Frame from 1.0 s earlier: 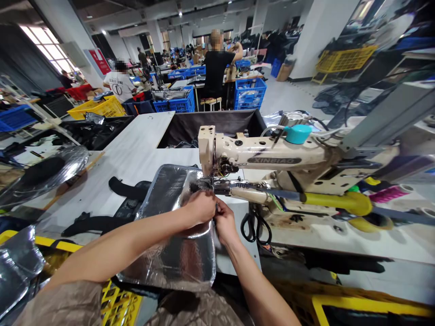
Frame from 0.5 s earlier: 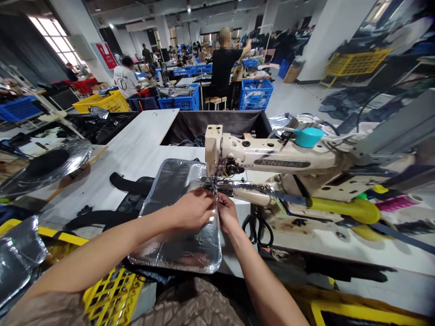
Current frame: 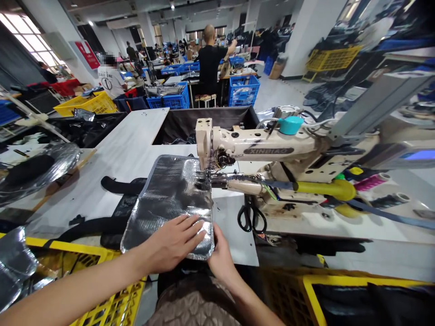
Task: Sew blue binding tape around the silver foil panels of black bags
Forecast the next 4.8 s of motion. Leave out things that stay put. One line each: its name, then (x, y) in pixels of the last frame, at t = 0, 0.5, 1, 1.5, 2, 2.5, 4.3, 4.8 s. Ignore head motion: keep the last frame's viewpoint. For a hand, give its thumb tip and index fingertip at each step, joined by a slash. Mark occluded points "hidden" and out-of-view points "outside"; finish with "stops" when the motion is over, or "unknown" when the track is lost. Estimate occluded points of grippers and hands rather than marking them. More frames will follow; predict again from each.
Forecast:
black bag with silver foil panel: (170, 206) (175, 189) (179, 170) (174, 163) (166, 167) (159, 191) (150, 185) (158, 181)
left hand: (189, 248)/(208, 234) (193, 220)/(208, 212) (195, 193)/(206, 191) (193, 182)/(201, 180) unknown
right hand: (199, 244)/(205, 221) (206, 227)/(209, 208) (205, 202)/(209, 187) (206, 197)/(207, 197) (202, 188)/(205, 196) (207, 194)/(208, 201) (203, 224)/(204, 209) (204, 221)/(203, 213)

